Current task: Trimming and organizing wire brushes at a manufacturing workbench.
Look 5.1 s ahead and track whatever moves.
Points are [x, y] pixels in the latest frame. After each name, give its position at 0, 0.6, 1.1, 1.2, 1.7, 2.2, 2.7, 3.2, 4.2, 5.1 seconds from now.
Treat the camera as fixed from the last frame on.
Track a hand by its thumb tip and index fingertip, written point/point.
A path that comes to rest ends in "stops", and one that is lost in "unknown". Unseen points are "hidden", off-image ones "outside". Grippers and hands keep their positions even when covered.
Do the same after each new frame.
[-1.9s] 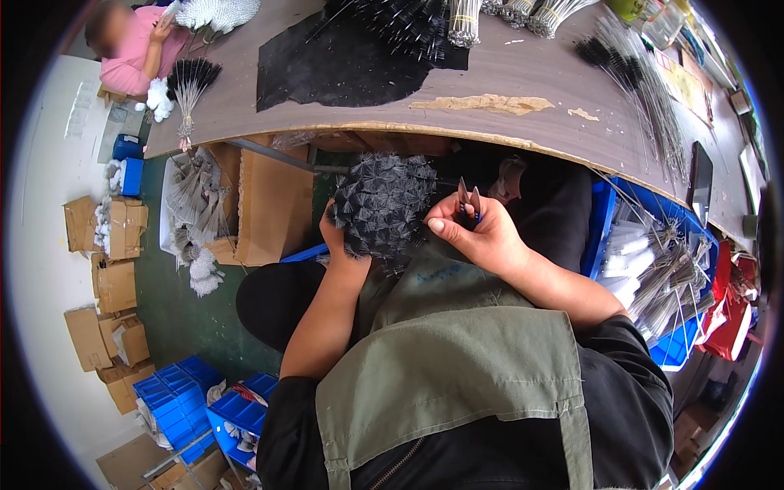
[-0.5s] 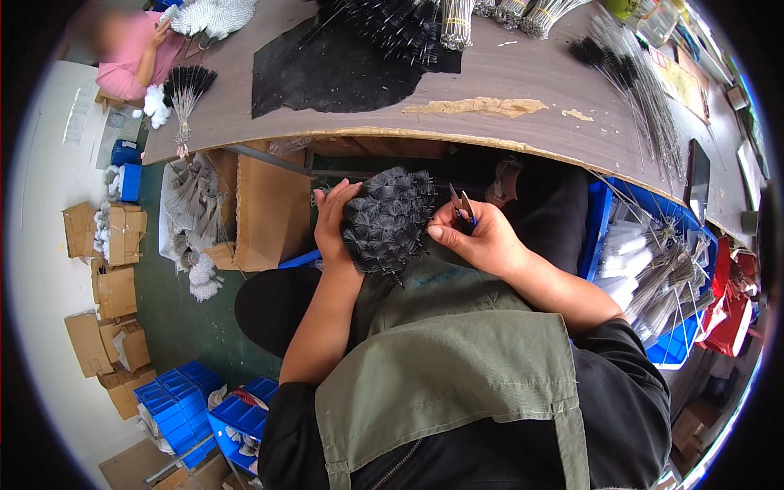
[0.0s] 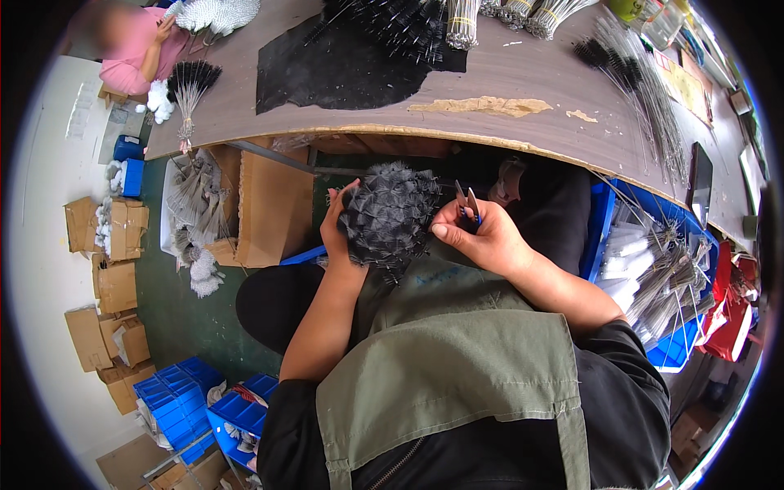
bundle of black-bristled wire brushes: [390, 216] [381, 213] [385, 207] [382, 208] [384, 205] [374, 207] [401, 159] [451, 103] [478, 103] [471, 103]
blue-handled thread snips: [467, 206] [476, 202] [476, 196] [474, 195] [474, 194] [480, 190] [491, 156] [546, 119] [570, 135] [534, 153]
left hand: [365, 203]/[367, 189] [394, 210]/[391, 178] [406, 212]/[408, 183] [375, 204]/[378, 180] [373, 205]/[371, 181] [380, 204]/[380, 180] [449, 201]/[448, 158] [483, 136]/[488, 108] [486, 138]/[490, 113] [499, 148]/[495, 127]
right hand: [433, 231]/[437, 230] [438, 227]/[439, 227] [439, 220]/[443, 219] [435, 220]/[440, 221] [437, 219]/[440, 221] [442, 213]/[443, 215] [451, 183]/[450, 165] [500, 114]/[499, 115] [519, 130]/[530, 144] [552, 143]/[516, 170]

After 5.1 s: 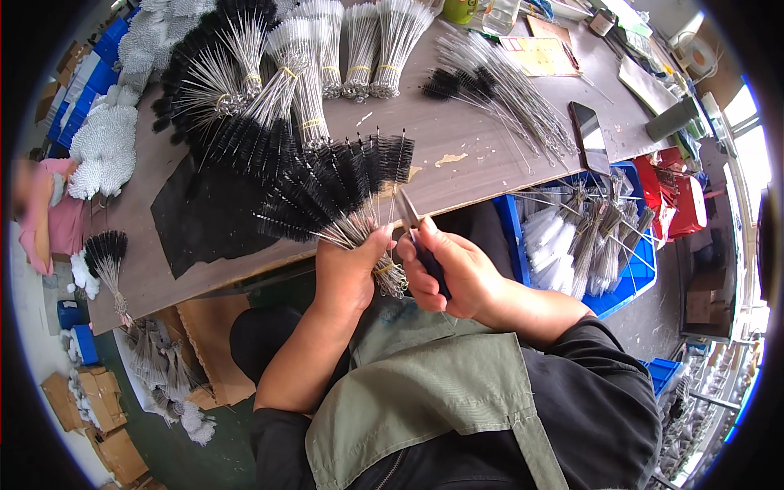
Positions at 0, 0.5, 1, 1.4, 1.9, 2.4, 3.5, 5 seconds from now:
bundle of black-bristled wire brushes: [347, 206] [342, 207] [346, 197] [362, 188] [365, 185] [364, 191] [343, 210] [350, 213]
blue-handled thread snips: [416, 235] [409, 235] [410, 213] [433, 175] [434, 176] [437, 189] [424, 186] hidden
left hand: [387, 234]/[376, 217] [384, 233]/[374, 218] [387, 229]/[383, 222] [394, 219]/[380, 188] [392, 219]/[378, 186] [392, 225]/[385, 192] [372, 227]/[372, 199] [378, 230]/[373, 201]
right hand: [428, 218]/[407, 258] [420, 221]/[403, 256] [419, 212]/[401, 240] [418, 176]/[406, 175] [406, 184]/[414, 181] [401, 198]/[414, 196] [381, 205]/[387, 205] [379, 211]/[379, 205]

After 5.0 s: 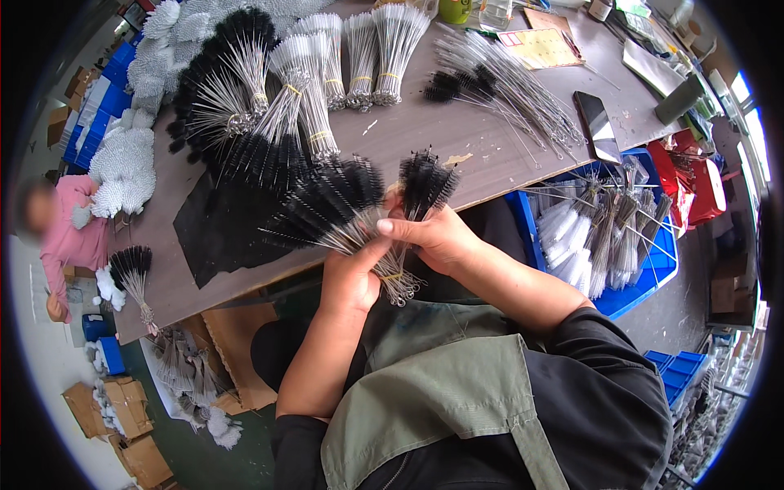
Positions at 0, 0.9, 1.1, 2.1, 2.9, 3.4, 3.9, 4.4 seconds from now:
blue-handled thread snips: hidden hidden hidden [476, 202] [441, 196] [441, 177] [419, 138] [442, 142]
left hand: [386, 235]/[380, 208] [383, 238]/[370, 206] [386, 240]/[373, 209] [382, 260]/[372, 239] [386, 262]/[377, 238] [382, 261]/[375, 242] [388, 261]/[384, 239] [389, 251]/[391, 219]
right hand: [384, 217]/[385, 211] [397, 211]/[390, 198] [401, 212]/[394, 194] [458, 202]/[440, 193] [436, 203]/[415, 194] [441, 195]/[420, 173] [390, 184]/[381, 160] [416, 189]/[427, 173]

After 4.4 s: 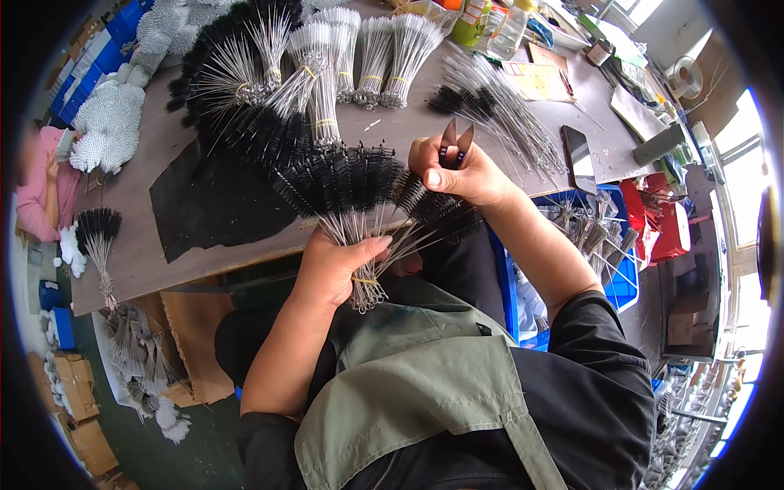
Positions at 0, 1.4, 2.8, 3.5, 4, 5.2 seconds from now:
blue-handled thread snips: [454, 147] [460, 147] [455, 153] [461, 163] [452, 186] [414, 153]
left hand: [385, 243]/[389, 214] [376, 233]/[382, 219] [372, 238]/[364, 223] [373, 243]/[368, 229] [371, 242]/[365, 227] [366, 248]/[362, 228]
right hand: [425, 185]/[433, 173] [421, 184]/[428, 167] [420, 185]/[408, 152] [444, 171]/[431, 164] [455, 180]/[439, 168] [387, 186]/[388, 165]

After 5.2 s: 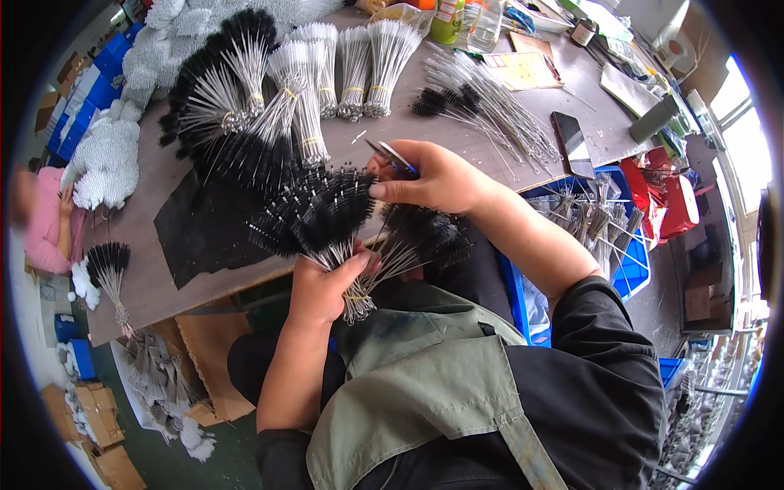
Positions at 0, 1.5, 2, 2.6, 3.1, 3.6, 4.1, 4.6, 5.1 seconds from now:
blue-handled thread snips: [396, 160] [415, 154] [415, 157] [414, 159] [407, 156] [423, 159] [388, 142] [397, 159] [404, 172]
left hand: [361, 258]/[356, 239] [363, 247]/[356, 223] [354, 243]/[340, 226] [369, 248]/[358, 231] [365, 245]/[353, 230] [370, 247]/[356, 233] [368, 246]/[359, 233] [354, 240]/[343, 221] [357, 240]/[351, 230]
right hand: [371, 196]/[372, 175] [392, 196]/[387, 171] [399, 200]/[394, 178] [386, 194]/[390, 184] [388, 193]/[369, 154] [400, 192]/[404, 190] [371, 184]/[383, 174] [386, 189]/[387, 166] [392, 204]/[387, 176]

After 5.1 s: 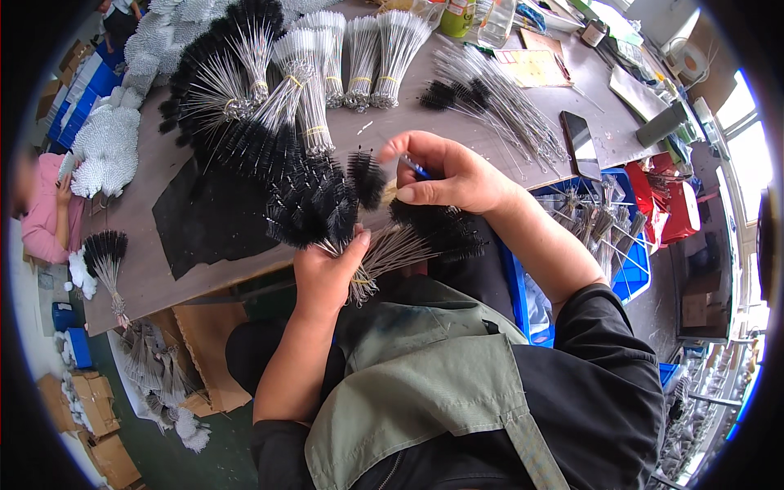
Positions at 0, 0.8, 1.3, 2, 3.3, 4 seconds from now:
blue-handled thread snips: [414, 167] [423, 155] [403, 192] [418, 135] [417, 150] [427, 155]
left hand: [362, 235]/[355, 224] [363, 234]/[358, 232] [364, 240]/[355, 226] [363, 244]/[357, 228] [347, 225]/[343, 214] [346, 231]/[346, 216]
right hand: [401, 200]/[396, 170] [420, 172]/[416, 157] [433, 185]/[414, 166] [394, 182]/[392, 161] [390, 185]/[383, 157] [393, 192]/[384, 162]

